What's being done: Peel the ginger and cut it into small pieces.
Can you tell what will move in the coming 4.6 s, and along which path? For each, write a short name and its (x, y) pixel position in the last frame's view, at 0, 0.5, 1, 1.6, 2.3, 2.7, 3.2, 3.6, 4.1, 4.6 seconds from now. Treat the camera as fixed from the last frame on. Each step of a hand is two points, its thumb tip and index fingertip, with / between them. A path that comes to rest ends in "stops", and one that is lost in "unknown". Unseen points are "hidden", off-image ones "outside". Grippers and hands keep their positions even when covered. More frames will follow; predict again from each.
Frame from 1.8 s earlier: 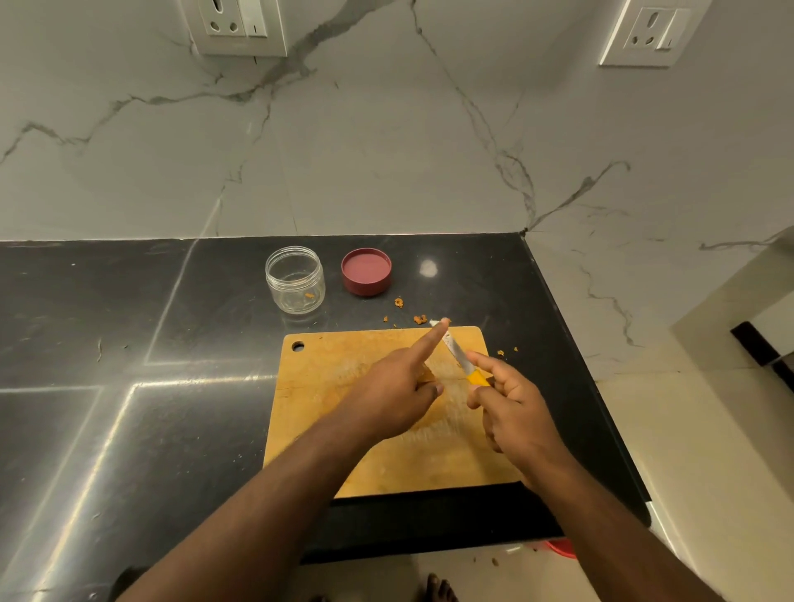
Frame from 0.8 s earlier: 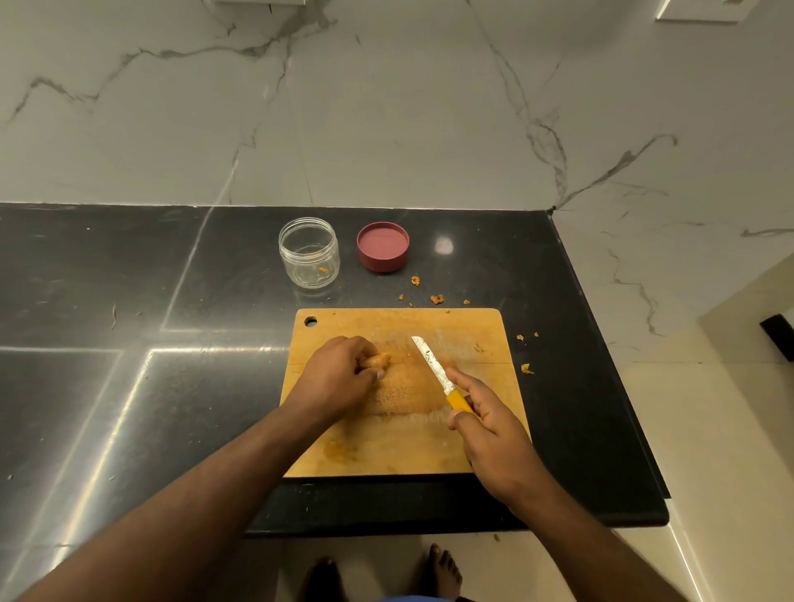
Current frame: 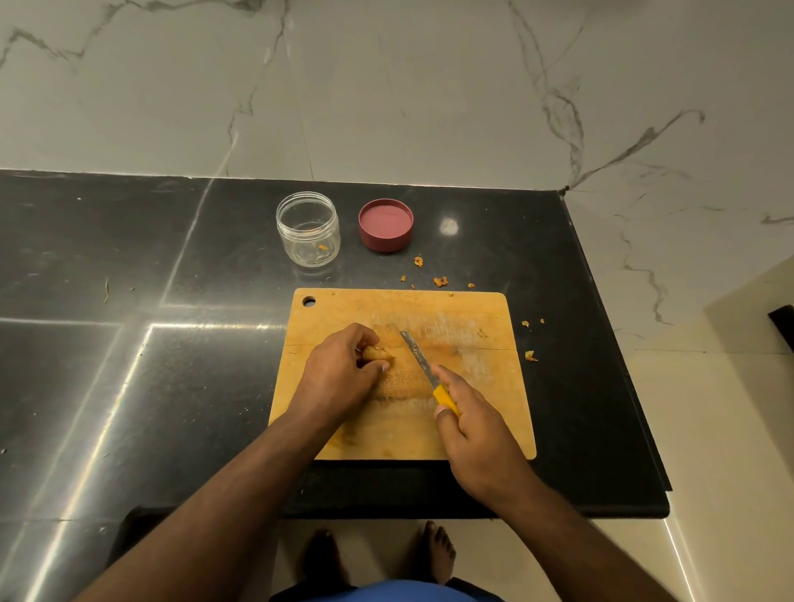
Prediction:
yellow-handled knife: (431, 376) (425, 381) (426, 381) (408, 366) (396, 350) (409, 379) (403, 362) (394, 352) stops
left hand: (384, 357)/(379, 336) (383, 363)/(380, 341) (383, 345)/(376, 324) stops
right hand: (438, 401)/(433, 359) (435, 408)/(427, 364) (435, 406)/(428, 361) (418, 396)/(410, 348) (409, 385)/(396, 341) (423, 421)/(415, 370) (410, 391)/(405, 344) (403, 398)/(398, 345) (403, 397)/(399, 346) (401, 391)/(394, 340)

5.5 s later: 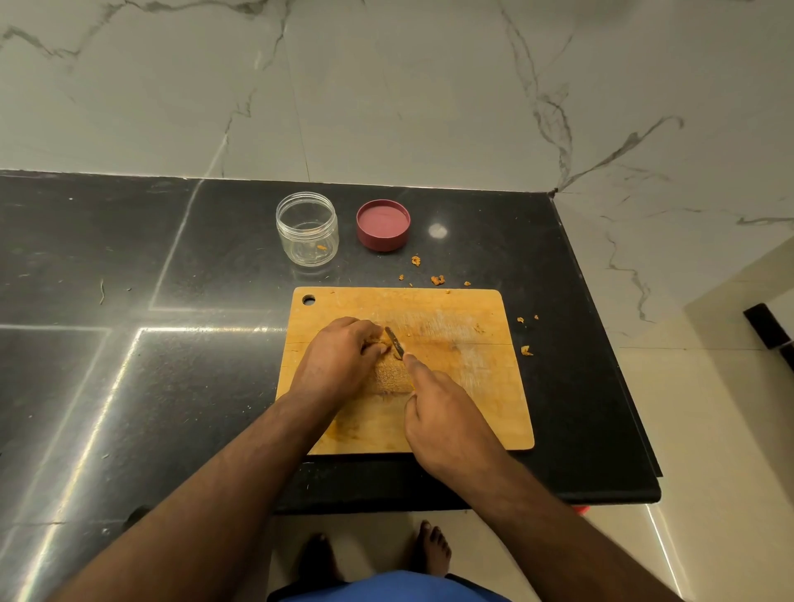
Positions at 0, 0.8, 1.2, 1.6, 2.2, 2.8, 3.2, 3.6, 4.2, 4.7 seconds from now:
yellow-handled knife: (399, 349) (392, 346) (391, 347) (390, 348) (421, 381) (439, 367) (432, 367) (428, 375) (439, 384) (369, 384)
peeled ginger piece: (385, 339) (383, 339) (383, 338) (381, 339) (381, 341) (380, 339) (374, 334) (358, 319) (360, 327) (352, 323)
ginger slices: (399, 351) (399, 351) (399, 351) (399, 351) (399, 351) (399, 351) (399, 351) (399, 351) (399, 351) (338, 384)
left hand: (380, 339)/(378, 321) (381, 337)/(379, 322) (382, 339)/(378, 326) (382, 340)/(380, 329) (379, 340)/(376, 316) (377, 341)/(378, 319) (378, 336)/(371, 319) (363, 319)/(356, 308) (366, 328)/(359, 317) (356, 323)/(348, 310)
right hand: (407, 384)/(403, 338) (404, 392)/(395, 339) (401, 389)/(395, 339) (399, 394)/(394, 339) (433, 410)/(424, 364) (457, 390)/(439, 350) (441, 393)/(433, 351) (442, 403)/(432, 358) (445, 421)/(435, 373) (393, 425)/(376, 379)

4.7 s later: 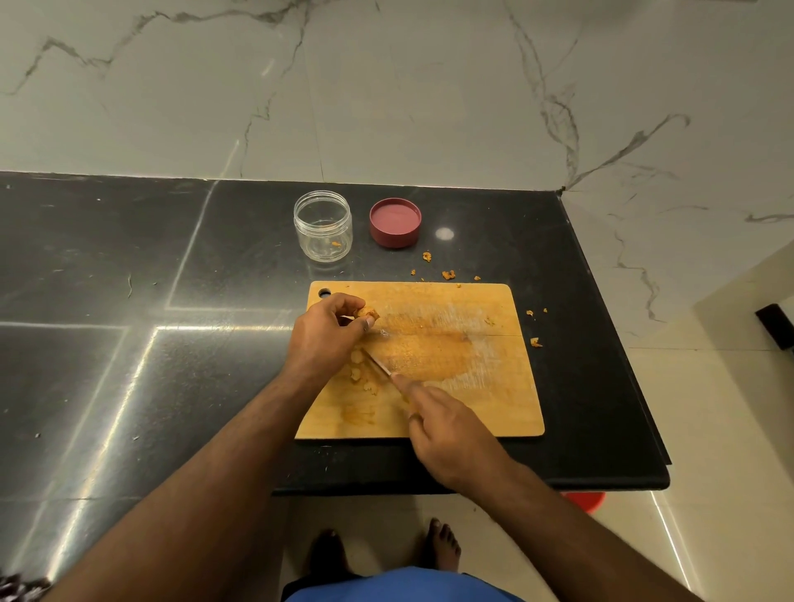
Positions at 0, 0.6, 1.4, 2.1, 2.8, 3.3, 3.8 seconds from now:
yellow-handled knife: (385, 370) (442, 355) (416, 338) (413, 340) (442, 375) (431, 351) (411, 336)
peeled ginger piece: (367, 314) (402, 331) stops
ginger slices: (357, 366) hidden hidden hidden (422, 339) stops
left hand: (372, 313)/(364, 301) (402, 335)/(397, 315) (401, 332)/(397, 313) (401, 331)/(397, 316) (401, 332)/(396, 312) (399, 332)/(394, 315) (398, 332)/(396, 321)
right hand: (408, 409)/(391, 365) (450, 382)/(443, 338) (428, 375)/(419, 332) (425, 377)/(415, 334) (457, 402)/(440, 363) (435, 374)/(429, 329) (423, 373)/(416, 331)

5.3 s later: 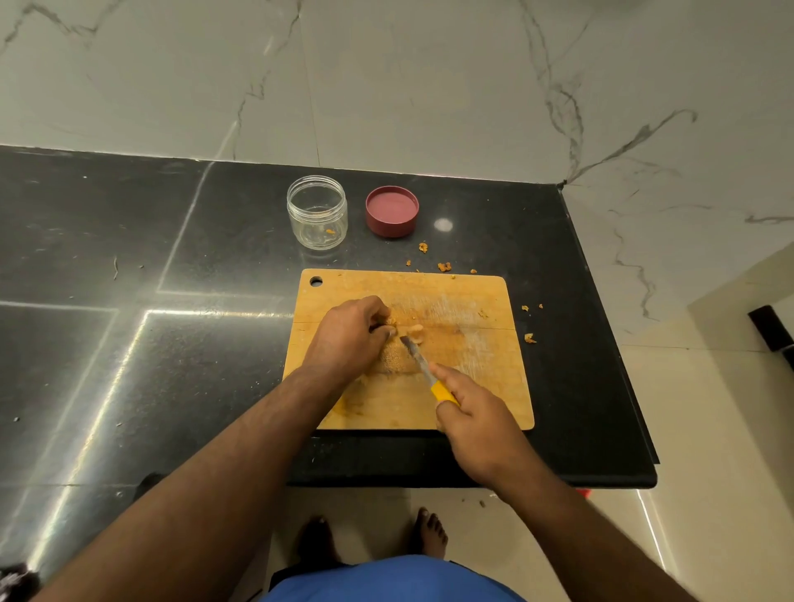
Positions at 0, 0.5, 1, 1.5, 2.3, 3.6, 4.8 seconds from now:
yellow-handled knife: (427, 370) (410, 338) (401, 329) (398, 327) (400, 338) (406, 332) (392, 322)
right hand: (442, 394)/(430, 351) (418, 366)/(410, 325) (410, 368)/(403, 327) (410, 366)/(398, 324) (410, 382)/(403, 336) (414, 365)/(407, 322) (406, 364)/(396, 320)

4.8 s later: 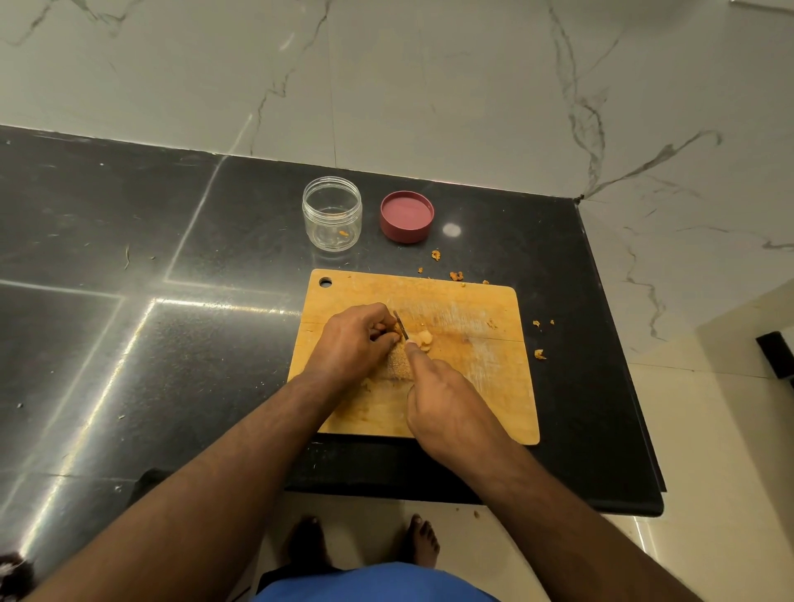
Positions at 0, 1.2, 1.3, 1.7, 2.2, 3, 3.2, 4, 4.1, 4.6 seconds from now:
yellow-handled knife: (403, 331) (399, 331) (402, 334) (418, 359) (475, 369) (388, 391) (398, 390) (395, 411) (428, 398) (447, 395)
peeled ginger piece: (393, 328) (393, 327) (394, 326) (393, 325) (376, 304) (345, 302) (342, 304) (355, 317) (372, 322) (392, 341)
ginger slices: (422, 340) (422, 340) (422, 340) (422, 340) (422, 340) (340, 378) (338, 409) stops
left hand: (395, 334)/(393, 327) (392, 332)/(391, 326) (394, 331)/(391, 325) (394, 331)/(391, 323) (380, 304)/(379, 296) (348, 302)/(348, 302) (345, 302)/(346, 304) (361, 322)/(361, 309) (374, 327)/(375, 312) (396, 343)/(399, 326)
right hand: (415, 375)/(407, 329) (413, 375)/(405, 328) (415, 382)/(407, 334) (425, 400)/(421, 352) (476, 395)/(469, 349) (408, 427)/(389, 382) (418, 421)/(401, 376) (419, 440)/(404, 392) (438, 430)/(427, 383) (456, 425)/(450, 380)

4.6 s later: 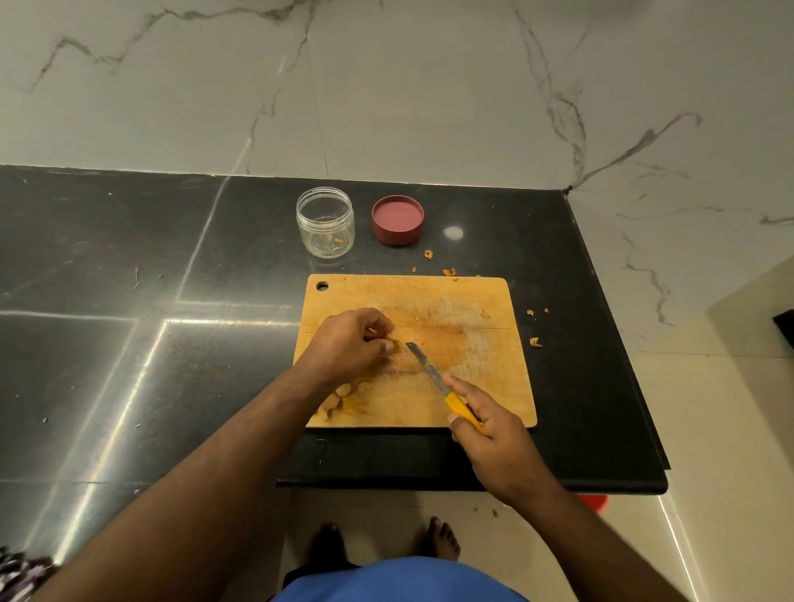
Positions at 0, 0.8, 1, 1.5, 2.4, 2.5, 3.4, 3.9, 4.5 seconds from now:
yellow-handled knife: (442, 385) (433, 375) (428, 369) (415, 359) (399, 344) (399, 346) (403, 357) (434, 382) (423, 389)
peeled ginger piece: (388, 338) (391, 339) (393, 337) (393, 338) (393, 340) (392, 340) (392, 336) (387, 335) (377, 320)
left hand: (392, 340)/(394, 323) (392, 346)/(399, 315) (394, 342)/(396, 320) (393, 342)/(386, 323) (392, 341)/(390, 332) (391, 342)/(391, 333) (391, 341)/(390, 329) (390, 339)/(384, 323) (381, 322)/(373, 308)
right hand: (452, 413)/(444, 370) (441, 397)/(433, 356) (438, 390)/(429, 351) (421, 388)/(418, 343) (412, 382)/(404, 338) (412, 384)/(404, 341) (414, 398)/(405, 351) (442, 414)/(431, 368) (440, 415)/(425, 370)

